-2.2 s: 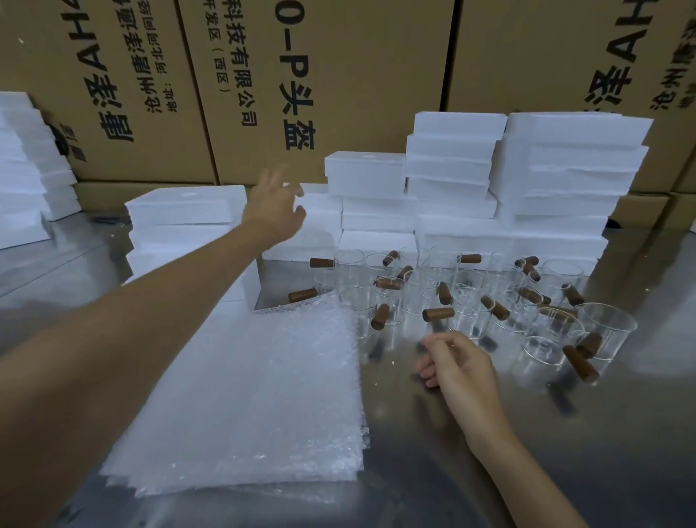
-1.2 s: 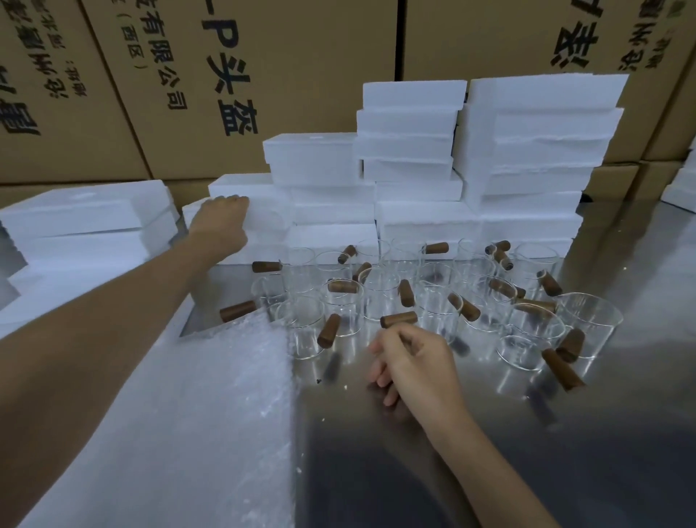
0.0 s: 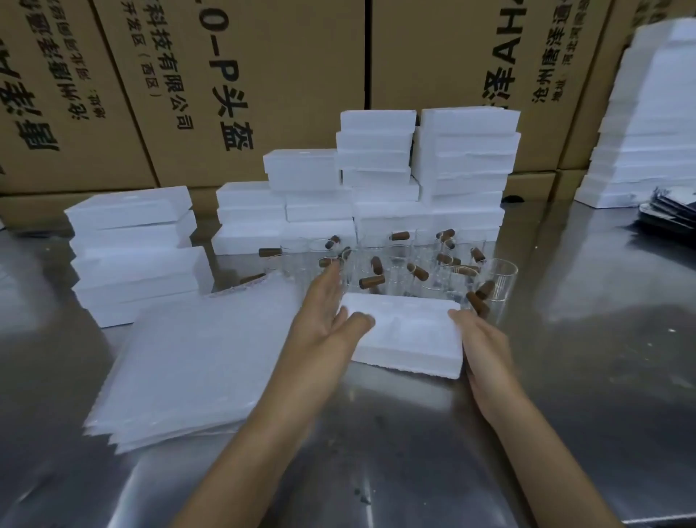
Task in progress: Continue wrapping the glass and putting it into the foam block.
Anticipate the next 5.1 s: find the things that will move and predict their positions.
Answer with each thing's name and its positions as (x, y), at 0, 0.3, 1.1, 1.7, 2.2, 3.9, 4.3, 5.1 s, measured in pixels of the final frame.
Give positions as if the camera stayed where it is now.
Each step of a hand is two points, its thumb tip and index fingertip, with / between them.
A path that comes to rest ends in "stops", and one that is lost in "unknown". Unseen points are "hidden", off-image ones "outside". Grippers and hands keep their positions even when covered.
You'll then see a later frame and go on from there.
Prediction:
white foam block base: (405, 334) (373, 325) stops
glass cup with wooden handle: (399, 279) (399, 279) (394, 263) (319, 274) hidden hidden (305, 269) (367, 306)
clear bubble wrap sheet: (196, 354) (196, 354) (252, 321) (275, 309) (291, 235) (361, 277) (328, 257) (380, 276)
left hand: (368, 311)/(344, 256) (292, 290)/(280, 290) (268, 266)/(274, 275) (285, 270)/(293, 259) (345, 276)/(352, 262) (343, 261)/(318, 237) (314, 255)/(309, 238) (392, 331)/(378, 272)
right hand: (449, 315)/(446, 330) (413, 283)/(415, 271) (384, 252)/(401, 268) (330, 290)/(334, 284) (347, 264)/(343, 269) unknown

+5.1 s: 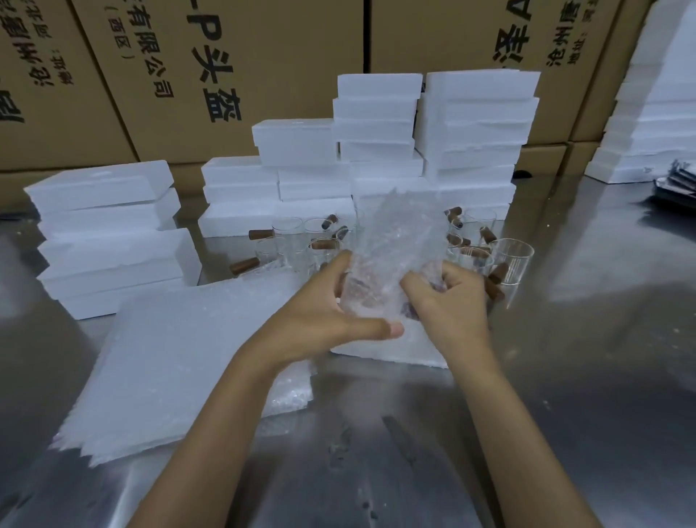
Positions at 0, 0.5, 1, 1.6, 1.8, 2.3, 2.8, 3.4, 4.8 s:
white foam block base: (394, 342) (394, 342) (394, 342) (394, 342) (394, 342) (394, 342) (417, 316) (410, 317) (361, 298)
glass cup with wooden handle: (372, 294) (397, 365) (391, 368) (395, 370) (398, 360) (368, 262) (376, 285) (376, 296) (344, 280)
clear bubble wrap sheet: (389, 261) (406, 322) (391, 358) (396, 365) (411, 357) (381, 258) (385, 282) (384, 293) (350, 278)
left hand: (404, 325)/(386, 256) (422, 376)/(430, 326) (385, 335)/(395, 334) (392, 353)/(375, 375) (424, 367)/(380, 375) (378, 272)/(362, 231) (382, 286)/(379, 255) (385, 292)/(373, 263) (286, 141)/(285, 125)
right hand: (403, 273)/(415, 296) (437, 332)/(447, 334) (422, 343)/(408, 365) (429, 349)/(410, 366) (462, 331)/(435, 326) (445, 316)/(433, 313) (449, 315)/(443, 297) (448, 316)/(440, 300) (384, 257)/(378, 254)

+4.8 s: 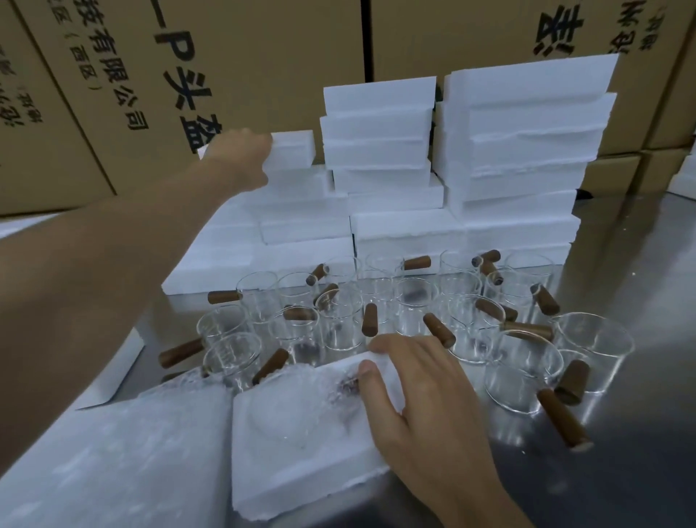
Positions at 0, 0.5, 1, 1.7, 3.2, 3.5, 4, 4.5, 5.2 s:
white foam block base: (324, 441) (324, 441) (424, 525) outside outside outside (371, 520) (369, 511) (384, 472)
white foam lid: (266, 150) (269, 210) (402, 480) (352, 478) (362, 456) (365, 450) (364, 443) (376, 430) (386, 404)
left hand: (256, 174)/(256, 154) (250, 256)/(259, 192) outside/(430, 412) outside/(393, 423) outside/(390, 410) (384, 524)/(396, 410) (360, 508)/(399, 413) (327, 496)/(322, 396) (333, 480)/(330, 375)
right hand: (367, 364)/(364, 349) (390, 369)/(372, 360) (498, 476)/(477, 410) (488, 487)/(476, 414) outside/(464, 391) outside/(465, 393) outside/(468, 395) outside/(479, 394) (464, 490)/(460, 435)

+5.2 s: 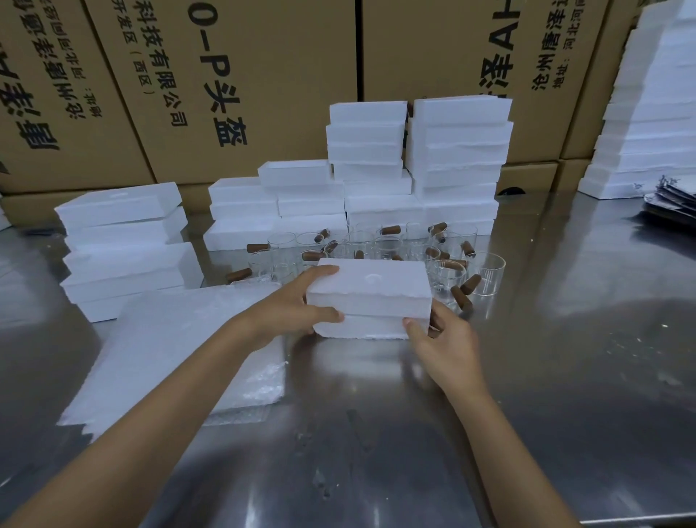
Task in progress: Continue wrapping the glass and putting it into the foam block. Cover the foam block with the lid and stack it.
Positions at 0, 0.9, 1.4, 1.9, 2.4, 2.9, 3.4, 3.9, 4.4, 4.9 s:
white foam block base: (368, 324) (349, 288) (139, 236) (114, 260) stops
white foam lid: (370, 287) (354, 250) (136, 200) (109, 229) stops
white foam block base: (295, 172) (295, 172) (295, 172) (295, 172) (295, 172) (295, 172) (282, 166) (328, 237) (368, 319) (369, 313)
left hand: (344, 309)/(341, 268) (311, 245)/(304, 249) (85, 188)/(73, 203) (59, 215)/(29, 223) (224, 201)/(214, 193) (290, 191)/(280, 159) (285, 182)/(284, 170) (320, 253)/(322, 243) (338, 282)/(341, 281) (305, 267)/(300, 266)
right hand: (407, 320)/(407, 300) (387, 316)/(400, 283) (391, 311)/(401, 286) (398, 308)/(405, 299) (389, 322)/(393, 335) (324, 288)/(336, 305) (330, 285)/(346, 302) (404, 266)/(384, 269) (406, 313)/(403, 300) (395, 311)/(388, 302)

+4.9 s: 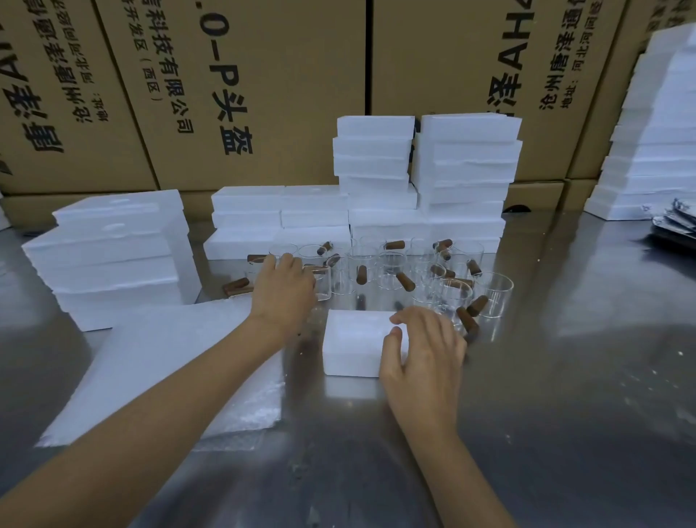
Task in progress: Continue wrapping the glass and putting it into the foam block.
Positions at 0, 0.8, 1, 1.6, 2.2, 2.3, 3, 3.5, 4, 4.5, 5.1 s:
white foam block base: (375, 343) (385, 332) stops
glass cup with wooden handle: (315, 283) (381, 307) (383, 324) (358, 317) (388, 299) (383, 304) (342, 340) (352, 296) (382, 386) (378, 403) (375, 401)
clear bubble wrap sheet: (169, 359) (169, 359) (185, 364) (309, 324) (413, 337) (405, 339) (418, 359) (398, 265) (412, 360) (380, 381) (377, 392)
left hand: (306, 282)/(301, 280) (290, 340)/(298, 318) (258, 335)/(242, 342) (298, 287)/(307, 301) (351, 303)/(365, 283) (337, 269)/(332, 234) (367, 311)/(362, 279) (348, 267)/(367, 266) (408, 424)/(384, 384) (376, 384)/(373, 378) (379, 401)/(377, 402)
right hand: (399, 333)/(392, 323) (381, 327)/(373, 339) (395, 348)/(383, 359) (376, 348)/(358, 363) (388, 329)/(367, 326) (398, 334)/(372, 335) (398, 368)/(382, 348) (390, 363)/(391, 349) (425, 364)/(424, 368) (393, 382)/(409, 399) (399, 397)/(380, 392)

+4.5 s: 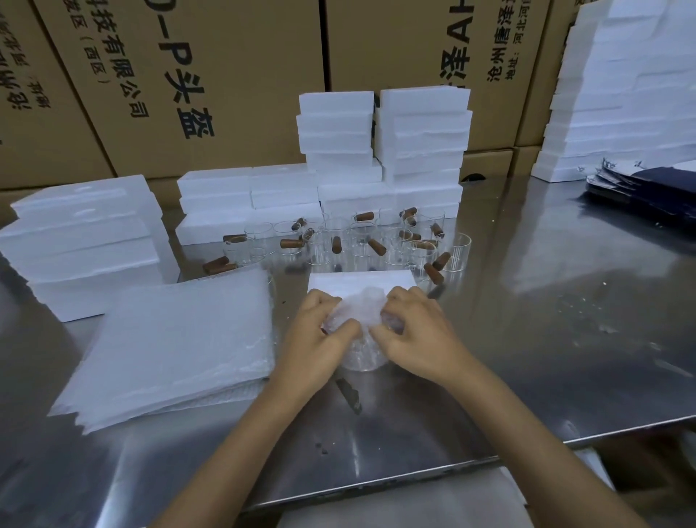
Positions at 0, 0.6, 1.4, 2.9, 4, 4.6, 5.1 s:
glass cup with wooden handle: (362, 343) (360, 341) (357, 325) (344, 256) (342, 261) hidden hidden
clear bubble wrap sheet: (362, 324) (361, 333) (368, 323) (352, 255) (351, 259) hidden hidden
white foam lid: (427, 100) (427, 100) (427, 100) (421, 95) (366, 185) (353, 243) (352, 248)
left hand: (359, 328)/(356, 324) (363, 340)/(361, 344) (375, 336)/(353, 321) (351, 256)/(341, 233) (304, 230)/(325, 227) (317, 243)/(315, 252) (319, 244)/(315, 236)
right hand: (373, 326)/(388, 337) (379, 334)/(363, 336) (414, 327)/(402, 292) (415, 135)/(417, 91) (387, 184)/(429, 178) (395, 246)/(410, 260) (388, 249)/(402, 239)

